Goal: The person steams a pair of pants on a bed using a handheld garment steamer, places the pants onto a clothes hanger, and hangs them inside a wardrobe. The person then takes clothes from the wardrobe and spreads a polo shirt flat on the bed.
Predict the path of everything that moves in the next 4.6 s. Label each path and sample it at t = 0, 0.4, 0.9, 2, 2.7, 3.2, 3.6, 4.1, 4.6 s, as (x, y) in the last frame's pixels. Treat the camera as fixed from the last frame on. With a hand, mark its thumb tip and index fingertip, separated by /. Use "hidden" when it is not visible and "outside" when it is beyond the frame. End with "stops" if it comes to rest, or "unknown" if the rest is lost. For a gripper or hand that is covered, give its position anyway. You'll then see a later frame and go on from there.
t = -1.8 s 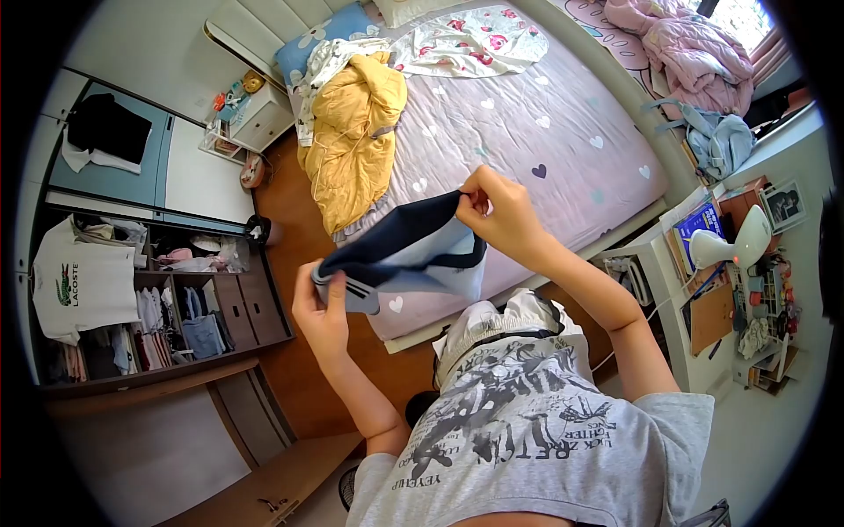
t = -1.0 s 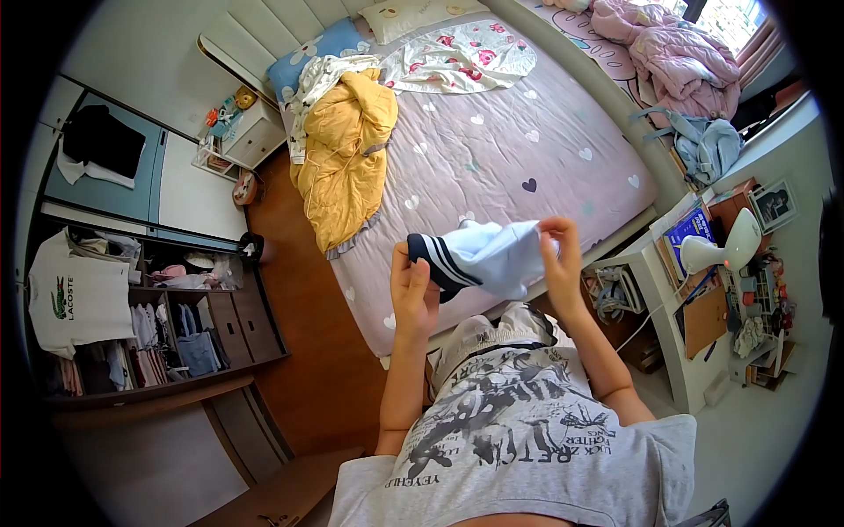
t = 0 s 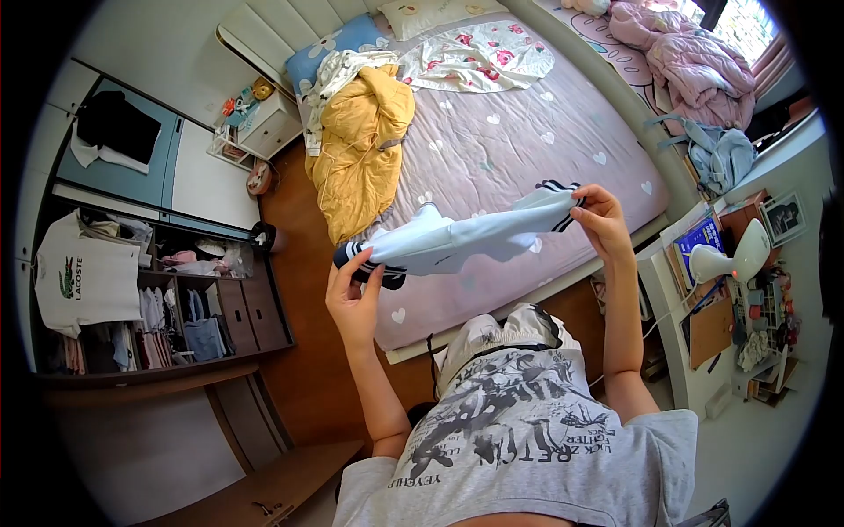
light blue polo shirt with navy collar: (462, 237) (462, 233) (472, 269) (449, 280) (464, 278) (444, 277) (431, 271) (481, 195) (497, 181)
left hand: (382, 269)/(368, 250) (371, 261)/(365, 254) (415, 298)/(398, 299) (425, 319)/(406, 323) (438, 302)/(410, 310) (441, 264)/(407, 272) (422, 277)/(389, 264) (468, 261)/(438, 244) (470, 238)/(457, 232)
right hand: (576, 211)/(576, 190) (572, 203)/(570, 190) (565, 266)/(562, 248) (500, 271)/(496, 260) (540, 207)/(549, 209) (457, 267)/(451, 245) (464, 217)/(440, 208) (507, 80)/(455, 72) (586, 10)/outside

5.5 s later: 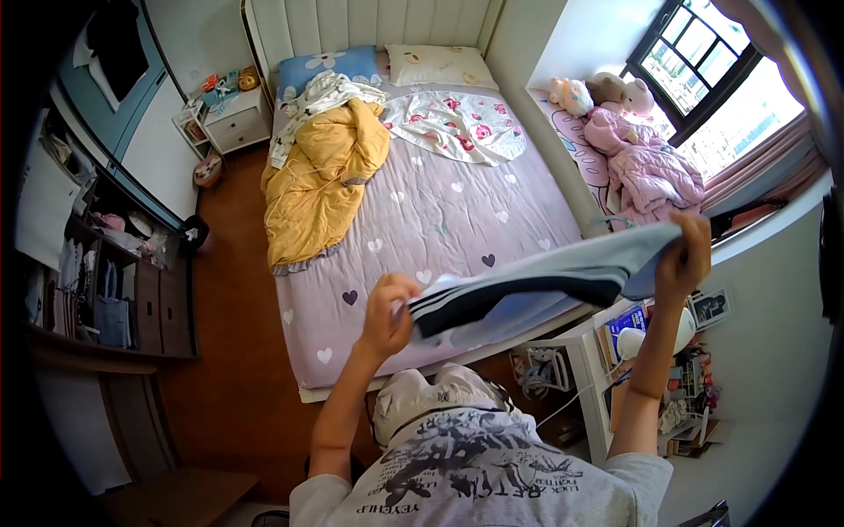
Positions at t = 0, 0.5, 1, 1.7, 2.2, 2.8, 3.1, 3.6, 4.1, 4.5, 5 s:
light blue polo shirt with navy collar: (541, 283) (454, 386) (432, 288) (416, 302) (424, 324) (431, 311) (422, 312) (418, 313) (427, 319) stops
left hand: (416, 305)/(411, 302) (375, 392)/(351, 392) (379, 200)/(365, 195) (378, 340)/(380, 344) (379, 372)/(375, 373) (439, 227)/(431, 227) (428, 221)/(428, 225) (447, 220)/(445, 214) (492, 247)/(492, 242) (492, 240)/(486, 241) (492, 235)/(487, 237)
right hand: (680, 238)/(675, 216) (599, 353)/(612, 345) (496, 199)/(497, 189) (488, 318)/(488, 320) (502, 344)/(505, 341) (487, 253)/(484, 238) (491, 245)/(489, 244) (492, 255)/(493, 260) (485, 262)/(492, 263) (491, 268)/(492, 273) (495, 266)/(496, 266)

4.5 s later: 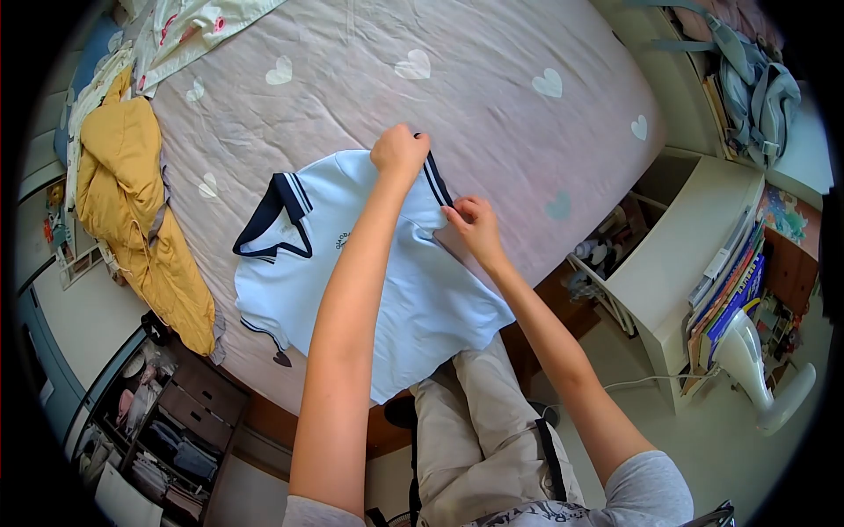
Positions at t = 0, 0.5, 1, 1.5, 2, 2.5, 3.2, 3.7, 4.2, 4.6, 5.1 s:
light blue polo shirt with navy collar: (393, 279) (392, 279) (385, 278) (385, 278) (393, 270) (393, 264) (407, 250) (418, 236) (418, 241) (418, 238) (412, 247)
left hand: (419, 135)/(407, 138) (411, 126)/(403, 136) (371, 164)/(364, 159) (280, 343)/(277, 341) (286, 344)/(275, 342) (323, 357)/(320, 351) (410, 394)/(413, 391) (357, 369)/(361, 363) (359, 363)/(362, 361) (358, 364)/(360, 364) (284, 342)/(286, 338)
right hand: (445, 209)/(454, 213) (452, 193)/(455, 191) (449, 177)/(449, 164) (296, 259)/(284, 252) (257, 306)/(253, 300) (245, 298)/(245, 299) (246, 308)/(240, 306) (425, 352)/(423, 340) (429, 345)/(435, 345) (455, 345)/(453, 345) (458, 347)/(457, 337)

